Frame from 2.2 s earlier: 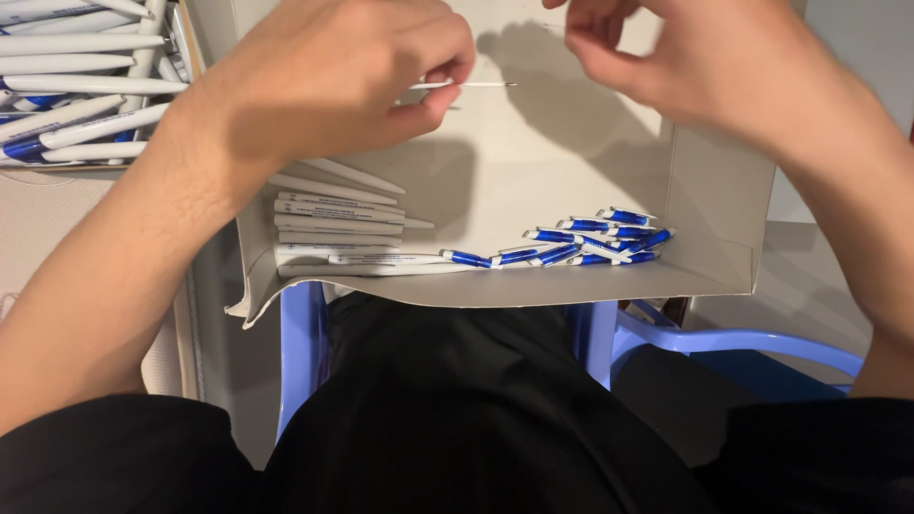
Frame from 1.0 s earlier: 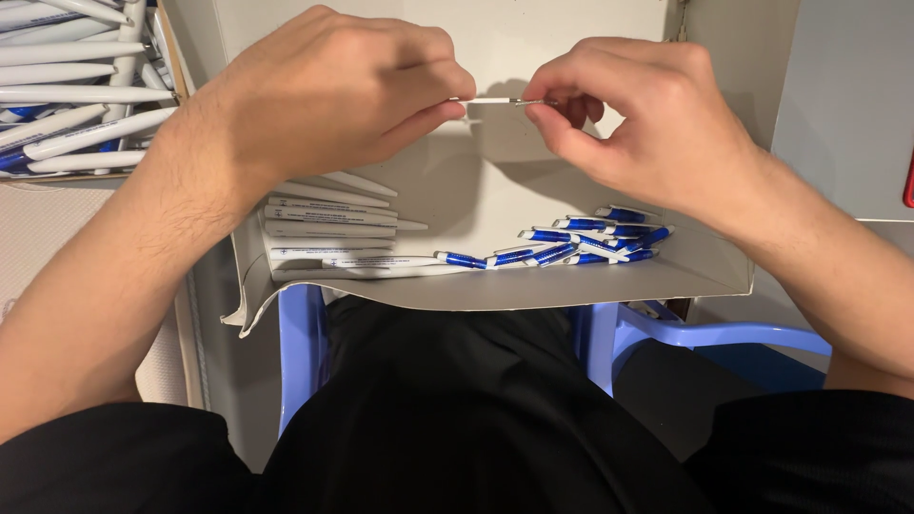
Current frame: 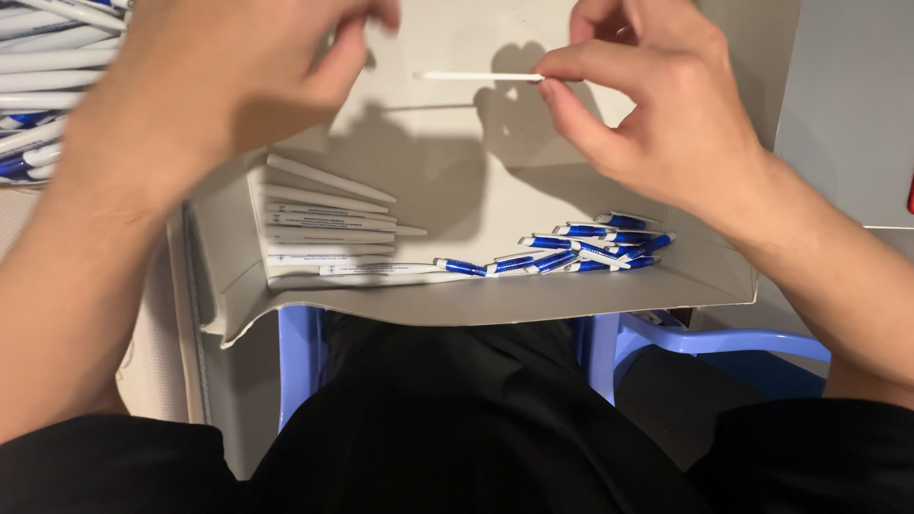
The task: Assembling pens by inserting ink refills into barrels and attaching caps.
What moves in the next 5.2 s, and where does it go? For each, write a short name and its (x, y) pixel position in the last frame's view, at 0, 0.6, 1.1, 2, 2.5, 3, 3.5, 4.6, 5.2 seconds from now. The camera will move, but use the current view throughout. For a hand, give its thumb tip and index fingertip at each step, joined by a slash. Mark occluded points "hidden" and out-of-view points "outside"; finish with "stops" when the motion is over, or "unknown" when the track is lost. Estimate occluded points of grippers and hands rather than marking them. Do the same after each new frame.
thin white ink refill: (483, 76) (557, 55) (685, 62) (614, 82) hidden hidden hidden hidden hidden
white printed pen barrel: (331, 178) (369, 139) (432, 62) (462, 118) (453, 122) (489, 198) (498, 260) (466, 92) (455, 52)
blue pen cap with white clip: (460, 267) (460, 267) (460, 267) (460, 267) (460, 267) (460, 267) (468, 274) (509, 137) (524, 112)
left hand: (345, 32)/(352, 46) (352, 150)/(339, 161) (406, 80)/(392, 60) (436, 140)/(468, 117) (434, 149)/(458, 127) (468, 216)/(469, 215) (423, 236)/(452, 259) (472, 126)/(470, 113) (491, 112)/(499, 34)
right hand: (550, 73)/(540, 78) (556, 72)/(556, 90) (570, 52)/(577, 61) (526, 109)/(529, 86) (522, 113)/(512, 79) (581, 59)/(569, 69) (725, 86)/(703, 82) (676, 98)/(682, 93) (570, 100)/(591, 95)

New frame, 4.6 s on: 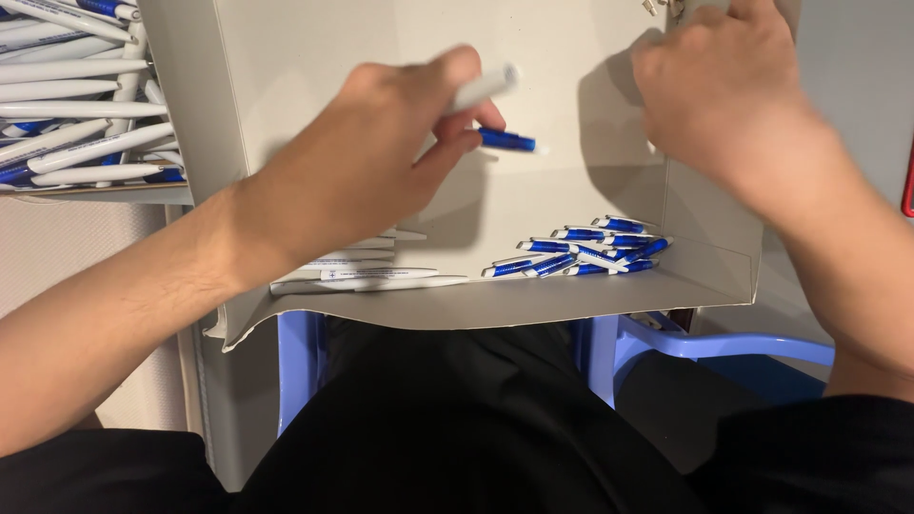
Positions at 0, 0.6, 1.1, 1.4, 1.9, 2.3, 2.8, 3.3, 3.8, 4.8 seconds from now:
white printed pen barrel: (464, 96) (451, 58) (449, 59) (449, 59) (464, 67) (465, 58) (475, 94) (478, 112) (476, 117) (492, 139)
blue pen cap with white clip: (507, 140) (523, 115) (519, 113) (520, 111) (528, 107) (587, 88) (560, 105) (552, 110) (548, 111) (555, 133)
small cream click plunger: hidden (570, 106) (558, 112) (553, 106) (544, 97) (583, 75) hidden hidden hidden hidden
left hand: (470, 130)/(468, 117) (488, 116)/(496, 40) (480, 111)/(500, 15) (478, 111)/(482, 67) (498, 129)/(489, 85) (477, 79)/(459, 63) (459, 98)/(474, 81) (465, 115)/(477, 102) (461, 123)/(471, 107) (461, 134)/(465, 127)
right hand: (672, 102)/(677, 98) (566, 104)/(586, 99) (549, 114)/(573, 111) (554, 103)/(566, 109) (547, 124)/(517, 100) (581, 89)/(573, 87) (551, 110)/(539, 105) (547, 116)/(530, 110) (551, 115)/(523, 100) (538, 144)/(509, 103)

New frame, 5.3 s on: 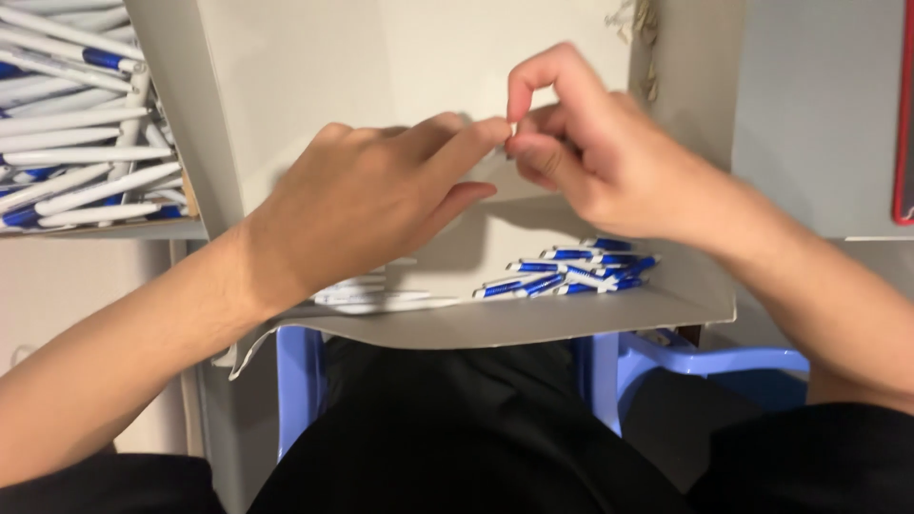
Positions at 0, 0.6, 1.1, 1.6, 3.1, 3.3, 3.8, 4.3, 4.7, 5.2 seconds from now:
white printed pen barrel: (467, 152) (464, 133) (466, 135) (468, 138) (480, 145) (473, 137) (468, 130) (453, 139) (454, 152) (391, 110)
blue pen cap with white clip: (524, 145) (523, 124) (505, 143) (517, 133) (507, 146) (508, 136) (536, 122) (528, 137) (524, 147) (474, 98)
left hand: (487, 181)/(485, 130) (466, 142)/(459, 120) (484, 153)/(480, 119) (482, 156)/(467, 114) (477, 152)/(455, 138) (456, 143)/(443, 140) (456, 144)/(470, 116) (454, 161)/(456, 130) (427, 169)/(432, 174) (355, 124)/(381, 84)
right hand: (519, 135)/(522, 118) (519, 136)/(507, 118) (519, 134)/(525, 180) (517, 136)/(524, 163) (522, 134)/(533, 179) (506, 163)/(495, 126) (519, 148)/(524, 124) (516, 152)/(537, 134) (516, 150)/(557, 153) (564, 85)/(513, 114)

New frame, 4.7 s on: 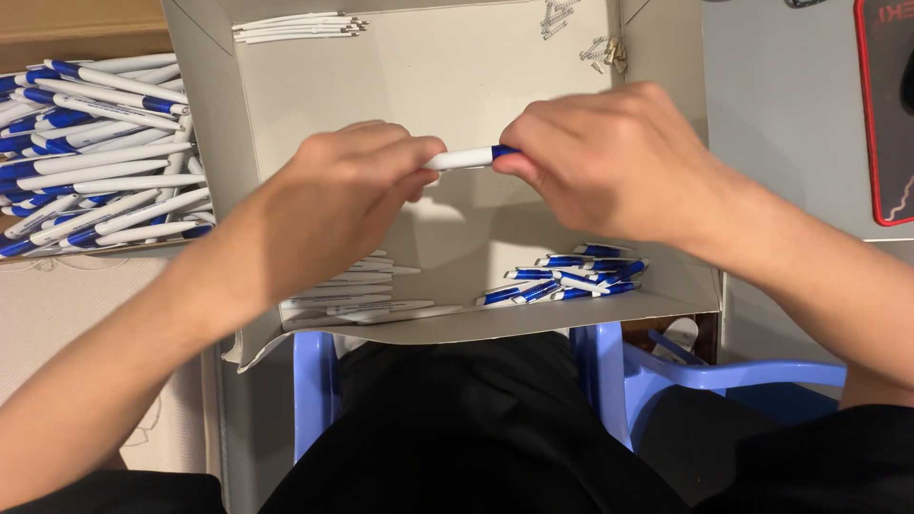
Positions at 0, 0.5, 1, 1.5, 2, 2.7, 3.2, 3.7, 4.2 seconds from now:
white printed pen barrel: (447, 161) (393, 127) (50, 132) hidden hidden hidden hidden hidden hidden
blue pen cap with white clip: (506, 154) (461, 115) hidden hidden hidden hidden hidden hidden hidden
thin white ink refill: hidden hidden hidden hidden hidden hidden (339, 50) (379, 106) (435, 167)
left hand: (425, 176)/(429, 180) (364, 140)/(384, 106) outside/(7, 48) (92, 144)/(62, 107) (258, 48)/(254, 47) (285, 47)/(287, 52) (306, 29)/(300, 23) (346, 106)/(343, 109) (408, 177)/(410, 172)
right hand: (499, 157)/(535, 159) (532, 100)/(496, 129) (577, 117)/(570, 121) (589, 121)/(590, 127) (595, 108)/(601, 128) (602, 108)/(603, 113) (608, 41)/(585, 37) (591, 42)/(586, 36) (541, 150)/(536, 144)

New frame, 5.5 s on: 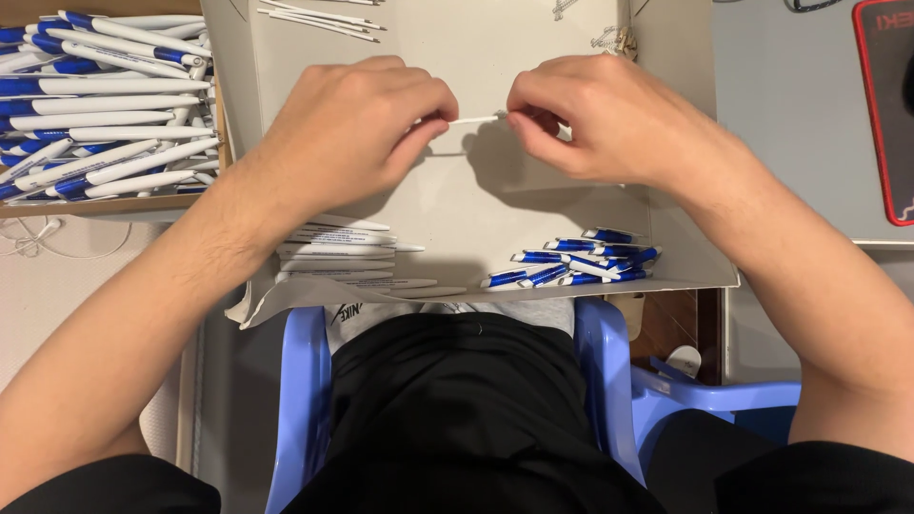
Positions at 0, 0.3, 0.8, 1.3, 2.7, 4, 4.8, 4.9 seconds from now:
thin white ink refill: (463, 123) (461, 123) (471, 137) (494, 130) (517, 67) (565, 67) (478, 183) (477, 183)
small metal spring: (503, 116) (496, 117) (502, 123) hidden (505, 59) hidden hidden hidden
white printed pen barrel: (340, 223) (340, 223) (340, 223) (340, 223) (416, 228) (436, 90) (374, 202) (374, 202)
left hand: (435, 119)/(439, 125) (437, 121)/(442, 126) (460, 156)/(461, 142) (332, 207)/(350, 212) (395, 219)/(395, 214) (443, 112)/(446, 100) (412, 123)/(444, 139) (415, 143)/(418, 161)
right hand: (523, 117)/(531, 127) (517, 121)/(522, 127) (494, 129)/(486, 129) (518, 118)/(522, 113) (532, 72)/(510, 51) (513, 69)/(514, 59) (521, 185)/(541, 196) (513, 183)/(539, 194)

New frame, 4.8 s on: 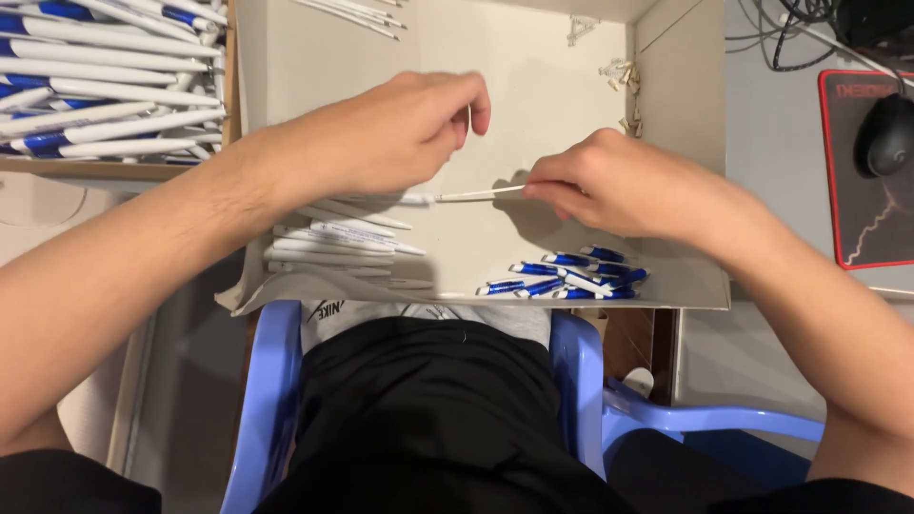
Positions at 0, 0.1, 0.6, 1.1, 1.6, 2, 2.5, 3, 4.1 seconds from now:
thin white ink refill: (493, 191) (492, 191) (490, 169) hidden hidden hidden hidden hidden hidden
white printed pen barrel: (393, 198) (393, 198) (418, 174) (453, 129) (449, 114) (523, 106) (451, 94) (458, 154) (462, 103)
blue pen cap with white clip: (604, 254) (604, 254) (604, 254) (604, 254) (600, 203) (563, 101) (491, 101) (471, 173) (504, 99)
left hand: (444, 124)/(471, 143) (444, 144)/(441, 162) (410, 170)/(407, 178) (455, 143)/(467, 120) (453, 120)/(453, 135) (545, 159)/(540, 125) (490, 131)/(488, 112) (475, 186)/(485, 171) (500, 128)/(496, 101)
right hand: (536, 197)/(552, 210) (529, 195)/(551, 208) (524, 174)/(538, 182) (547, 169)/(555, 142) (604, 219)/(612, 207) (556, 126)/(576, 95) (604, 110)/(614, 107) (639, 119)/(642, 125) (536, 83)/(542, 84)

